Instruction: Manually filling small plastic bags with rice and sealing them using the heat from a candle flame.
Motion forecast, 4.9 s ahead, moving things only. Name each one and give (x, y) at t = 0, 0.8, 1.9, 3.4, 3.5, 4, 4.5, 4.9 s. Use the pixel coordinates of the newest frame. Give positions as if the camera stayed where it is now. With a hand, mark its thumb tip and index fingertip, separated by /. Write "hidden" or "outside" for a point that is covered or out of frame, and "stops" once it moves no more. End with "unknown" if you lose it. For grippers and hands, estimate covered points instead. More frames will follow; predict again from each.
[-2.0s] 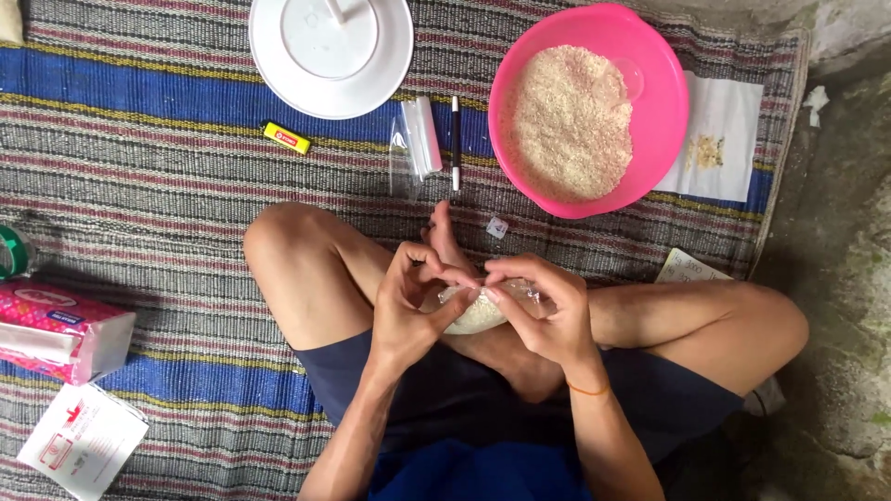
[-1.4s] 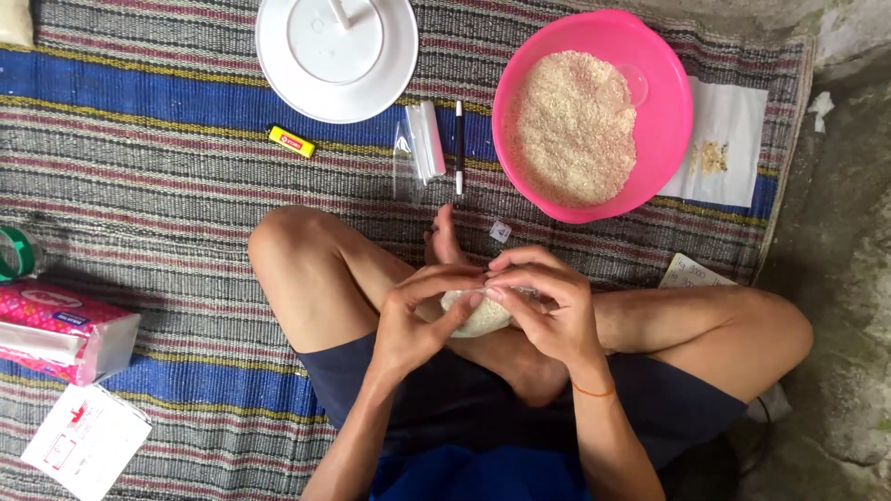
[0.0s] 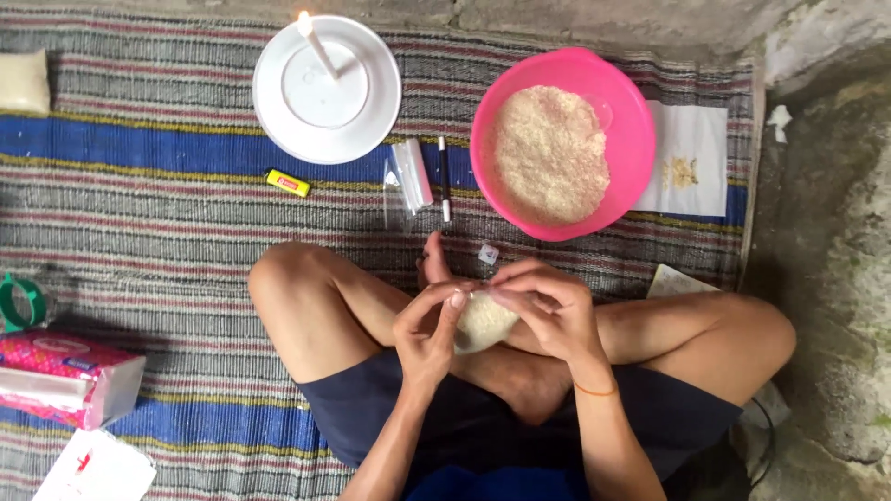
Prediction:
small clear plastic bag of rice: (483, 320) (522, 254) (525, 247) stops
left hand: (463, 292)/(474, 289) (509, 217)/(514, 224) (525, 226)/(530, 219) (518, 230)/(529, 224) (523, 227)/(530, 223) (529, 230)/(520, 218) (521, 229)/(520, 219) (518, 229)/(516, 214)
right hand: (496, 299)/(495, 297) (536, 240)/(543, 222) (548, 235)/(549, 223) (560, 235)/(564, 238) (561, 234)/(564, 236) (545, 244)/(545, 217) (559, 237)/(555, 228) (567, 240)/(566, 228)

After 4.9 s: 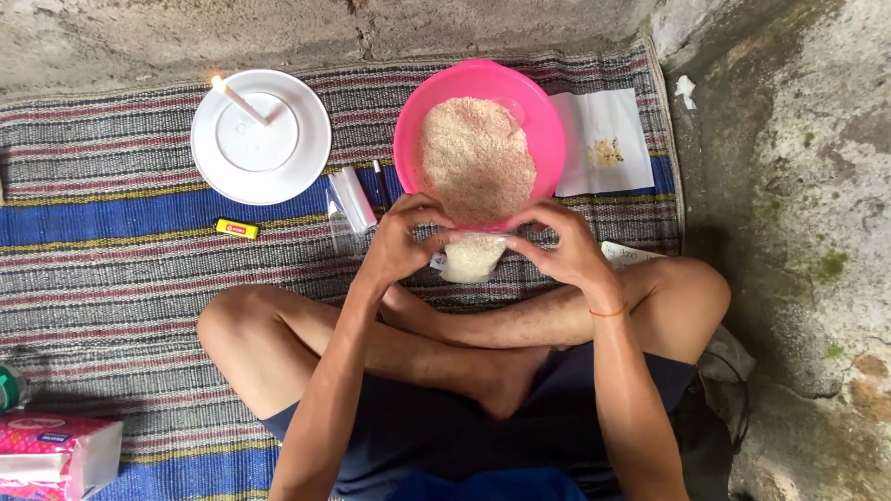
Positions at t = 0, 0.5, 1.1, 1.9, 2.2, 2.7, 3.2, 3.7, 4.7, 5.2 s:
small clear plastic bag of rice: (472, 256) (468, 259) (466, 258) (469, 258) (471, 259) (469, 259) (469, 259) (470, 260) (324, 223) (275, 174)
left hand: (461, 241)/(456, 227) (461, 244)/(466, 233) (462, 239)/(461, 231) (452, 236)/(455, 236) (465, 240)/(449, 238) (466, 239)/(437, 233) (463, 239)/(436, 231) (458, 246)/(449, 224) (263, 193)/(268, 198) (209, 149)/(214, 156)
right hand: (510, 242)/(505, 231) (476, 240)/(472, 235) (477, 239)/(475, 236) (489, 235)/(478, 242) (492, 234)/(479, 244) (473, 242)/(472, 223) (485, 241)/(482, 239) (489, 239)/(484, 236) (302, 165)/(307, 165) (233, 116)/(244, 120)

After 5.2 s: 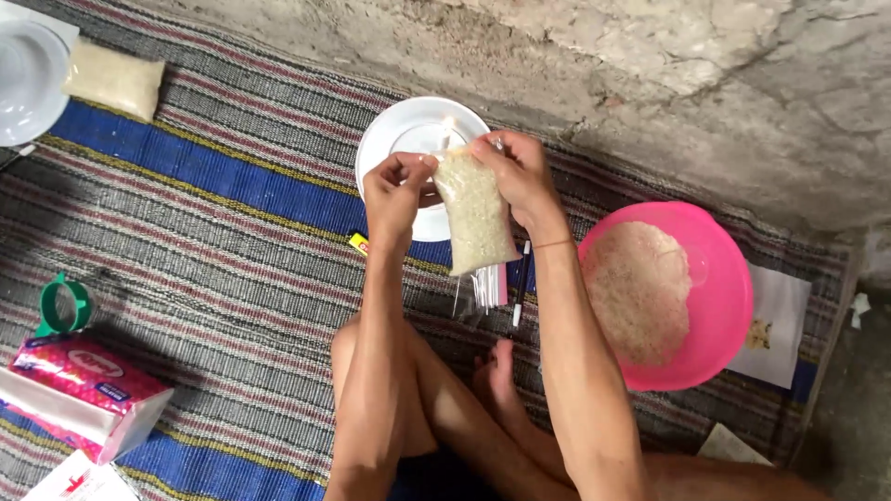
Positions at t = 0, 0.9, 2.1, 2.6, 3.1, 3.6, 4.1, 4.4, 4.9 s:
small clear plastic bag of rice: (475, 209) (471, 197) (484, 192) (474, 191) (465, 195) (474, 193) (485, 191) (486, 191) (498, 193)
left hand: (427, 158)/(426, 165) (422, 147)/(422, 157) (442, 144)/(445, 156) (430, 144)/(434, 154) (418, 148)/(421, 157) (426, 145)/(431, 155) (442, 145)/(447, 153) (443, 146)/(448, 151) (470, 163)/(460, 153)
right hand: (470, 141)/(472, 145) (468, 133)/(467, 144) (488, 124)/(488, 134) (476, 123)/(477, 134) (468, 126)/(467, 135) (478, 125)/(477, 135) (491, 127)/(493, 137) (494, 129)/(495, 137) (512, 128)/(516, 134)

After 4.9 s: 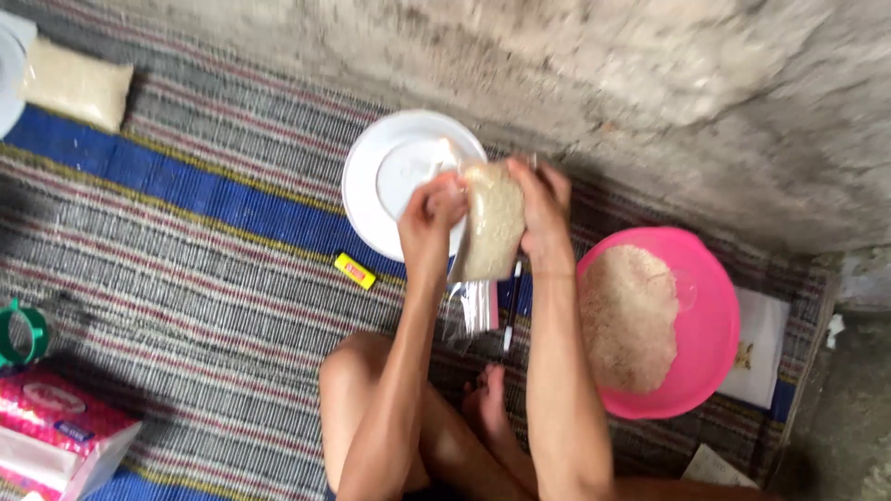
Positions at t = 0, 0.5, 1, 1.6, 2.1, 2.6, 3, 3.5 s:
small clear plastic bag of rice: (491, 220) (524, 274) (543, 318) (546, 317) (546, 318) (520, 298) (461, 272) (487, 246)
left hand: (464, 190)/(453, 177) (552, 331)/(519, 241) (566, 371)/(540, 262) (559, 365)/(540, 287) (557, 368)/(540, 288) (548, 348)/(522, 276) (488, 307)/(464, 240) (500, 284)/(500, 219)
right hand: (508, 154)/(511, 159) (515, 310)/(546, 207) (560, 284)/(552, 280) (558, 290)/(594, 212) (567, 280)/(594, 204) (643, 256)/(668, 216) (477, 387)/(506, 354) (478, 329)/(481, 313)

